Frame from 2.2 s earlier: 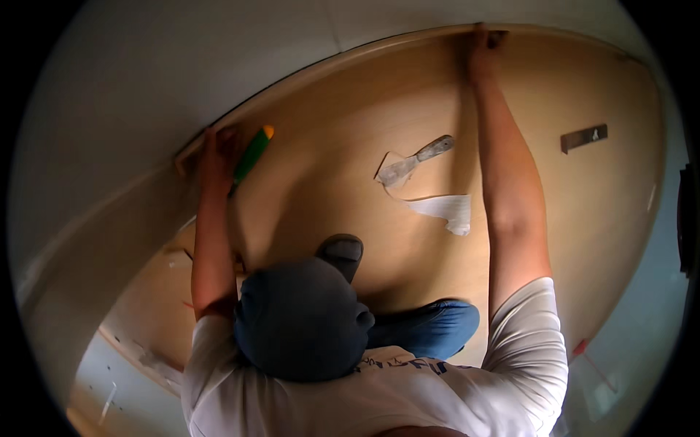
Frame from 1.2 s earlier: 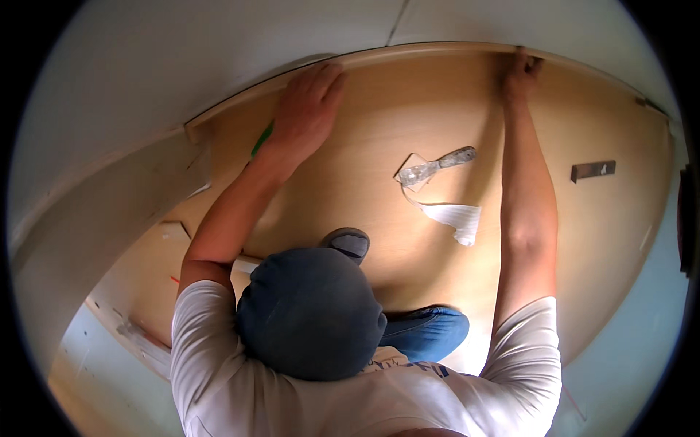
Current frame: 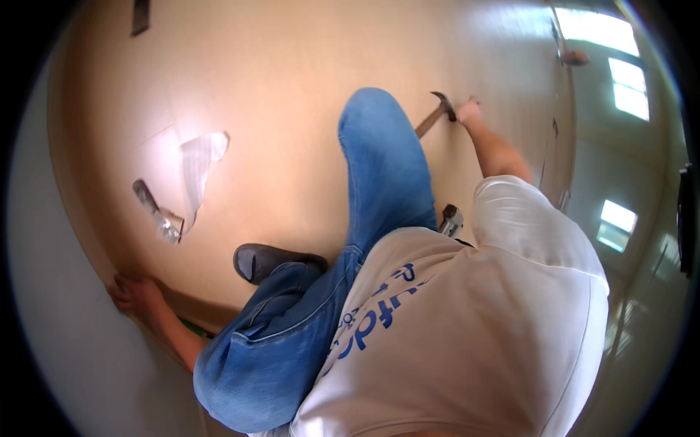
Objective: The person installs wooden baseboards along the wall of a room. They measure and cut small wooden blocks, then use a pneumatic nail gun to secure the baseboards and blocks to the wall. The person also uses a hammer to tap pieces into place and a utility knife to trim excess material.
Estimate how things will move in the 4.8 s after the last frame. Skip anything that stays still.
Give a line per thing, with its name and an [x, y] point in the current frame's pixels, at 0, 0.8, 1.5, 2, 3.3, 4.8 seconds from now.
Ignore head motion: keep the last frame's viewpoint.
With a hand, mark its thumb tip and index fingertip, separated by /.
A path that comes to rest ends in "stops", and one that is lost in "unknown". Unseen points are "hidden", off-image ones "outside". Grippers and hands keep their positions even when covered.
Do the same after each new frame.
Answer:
silver pneumatic nail gun: [451, 221] [451, 221] [471, 103] [108, 234] [119, 278] [77, 152]
long wooden baseboard: [74, 224] [85, 189] [106, 260] [91, 250] [94, 244] [70, 194]
left hand: [130, 273]/[114, 277] [137, 274]/[127, 269] [137, 289]/[127, 283] [137, 280]/[132, 275] [137, 272]/[130, 269] [99, 222]/[93, 216]
right hand: [458, 105]/[471, 97] [466, 239]/[470, 239] [461, 106]/[463, 90] [131, 182]/[118, 212] [137, 231]/[125, 253] [86, 125]/[86, 134]

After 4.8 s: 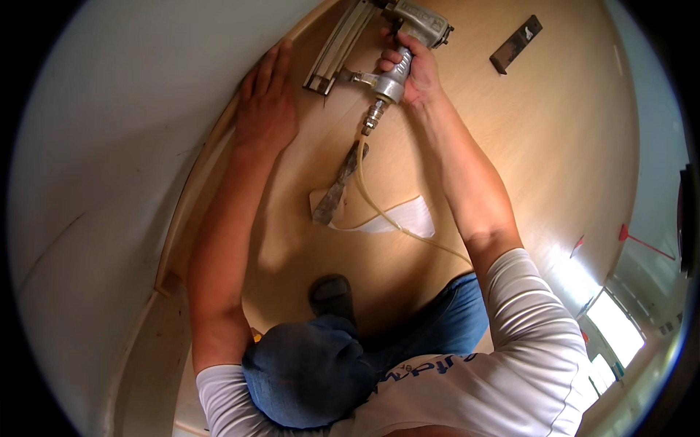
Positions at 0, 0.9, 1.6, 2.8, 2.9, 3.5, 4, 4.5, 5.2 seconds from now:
silver pneumatic nail gun: [385, 42] [508, 172] [432, 173] [218, 244] [217, 248] [214, 252] [272, 238] [456, 171] [452, 171]
long wooden baseboard: [301, 27] [228, 120] stops
left hand: [284, 93]/[285, 76] [219, 206]/[216, 198] [162, 253]/[159, 246] [166, 260]/[162, 254] [165, 259]/[161, 253] [164, 263]/[162, 257] [164, 262]/[160, 256] [231, 289]/[223, 279] [164, 263]/[175, 252]
right hand: [401, 33]/[388, 34] [507, 184]/[511, 172] [445, 189]/[433, 159] [231, 255]/[206, 249] [231, 256]/[205, 252] [225, 262]/[213, 252] [296, 251]/[256, 243] [440, 191]/[457, 160] [436, 187]/[453, 162]

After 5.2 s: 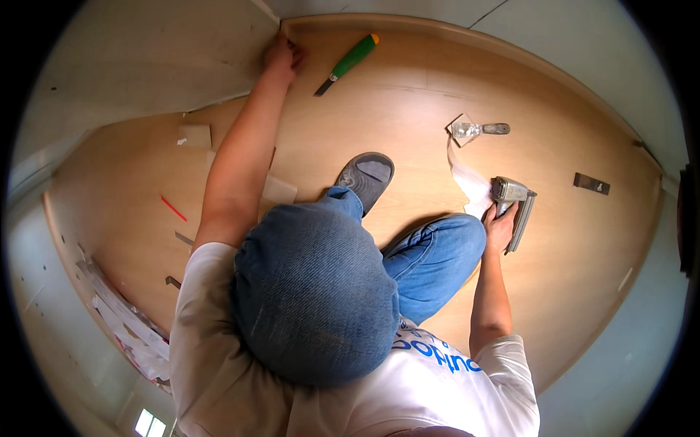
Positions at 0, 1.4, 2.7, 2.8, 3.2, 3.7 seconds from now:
silver pneumatic nail gun: [512, 205] [471, 107] [331, 66] [331, 67] [330, 68] [336, 70]
left hand: [282, 33]/[294, 40] [296, 36]/[302, 42] [280, 45]/[304, 49] stops
right hand: [497, 205]/[520, 200] [482, 120]/[478, 114] [335, 62]/[336, 61] stops

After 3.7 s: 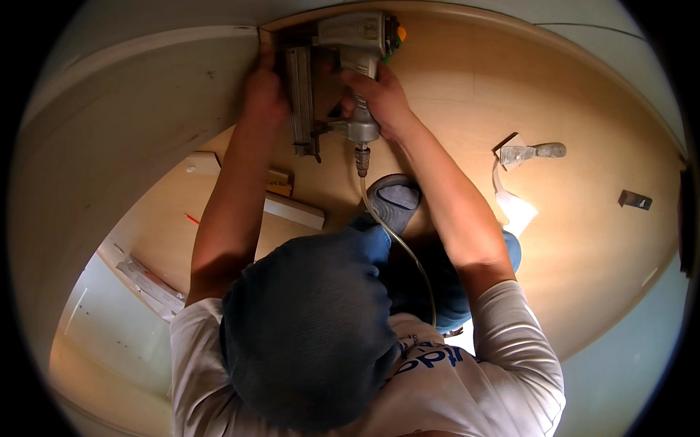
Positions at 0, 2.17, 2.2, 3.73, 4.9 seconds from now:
silver pneumatic nail gun: [343, 76] [488, 130] [487, 128] [480, 122] [480, 122]
metal putty knife: [533, 152] [533, 152] [533, 152] [341, 31] [532, 206]
left hand: [265, 49]/[296, 46] [262, 60]/[266, 53] [262, 59]/[265, 53] [338, 115]/[318, 73] [307, 88]/[301, 59]
right hand: [344, 75]/[346, 67] [486, 112]/[476, 112] [484, 111]/[477, 114] [328, 48]/[345, 31] [445, 323]/[438, 321]

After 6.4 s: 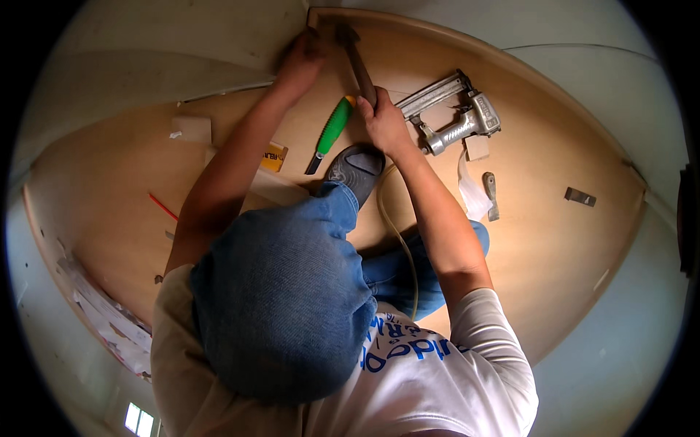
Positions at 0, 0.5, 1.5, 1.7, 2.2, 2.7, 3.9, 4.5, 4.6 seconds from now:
silver pneumatic nail gun: [454, 111] [454, 111] [453, 116] [450, 114] [440, 102] [366, 66] [395, 92] stops
claw hammer with wooden handle: [360, 70] [495, 151] [497, 157] stops
left hand: [322, 55]/[308, 37] [304, 74]/[311, 60] [302, 64]/[311, 39] [303, 66]/[315, 47] [307, 62]/[313, 56] [306, 67]/[309, 68] [311, 58]/[311, 50] [297, 23]/[313, 42] [297, 23]/[313, 42]
right hand: [363, 101]/[374, 92] [480, 173]/[494, 169] [455, 129]/[471, 138] [452, 123]/[470, 133] [442, 108]/[443, 103] [373, 66]/[370, 59] [405, 93]/[403, 86] [401, 93]/[397, 86] [401, 93]/[397, 87]

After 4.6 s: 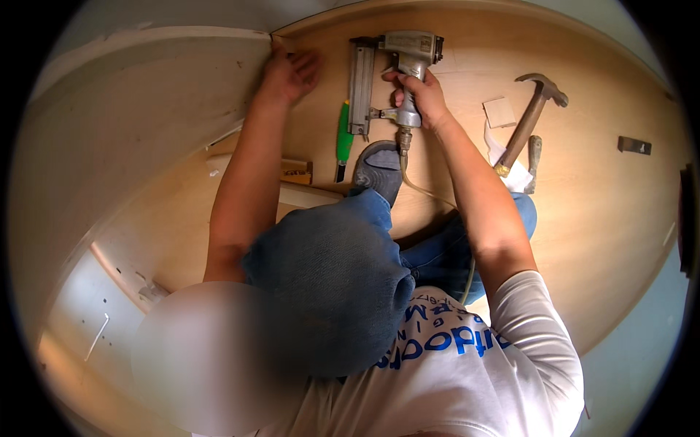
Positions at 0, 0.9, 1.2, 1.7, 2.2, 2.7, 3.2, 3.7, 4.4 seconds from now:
silver pneumatic nail gun: [394, 76] [332, 52] [332, 51] [334, 51] [335, 53] [368, 61] [437, 129] [428, 143] [428, 143]
claw hammer with wooden handle: [528, 119] [528, 119] [528, 119] [528, 119] [528, 119] [528, 119] [528, 119] [541, 116] [346, 74]
left hand: [276, 44]/[302, 52] [277, 48]/[311, 49] [278, 46]/[312, 48] [278, 49]/[310, 51] [275, 49]/[313, 52] [278, 46]/[307, 53] [321, 76]/[322, 75] [313, 99]/[311, 73] [315, 104]/[315, 72]
right hand: [401, 77]/[397, 70] [339, 71]/[340, 62] [341, 71]/[342, 61] [340, 69]/[339, 58] [341, 70]/[336, 60] [378, 80]/[375, 72] [452, 126]/[455, 123] [526, 123]/[539, 126] [349, 90]/[363, 77]

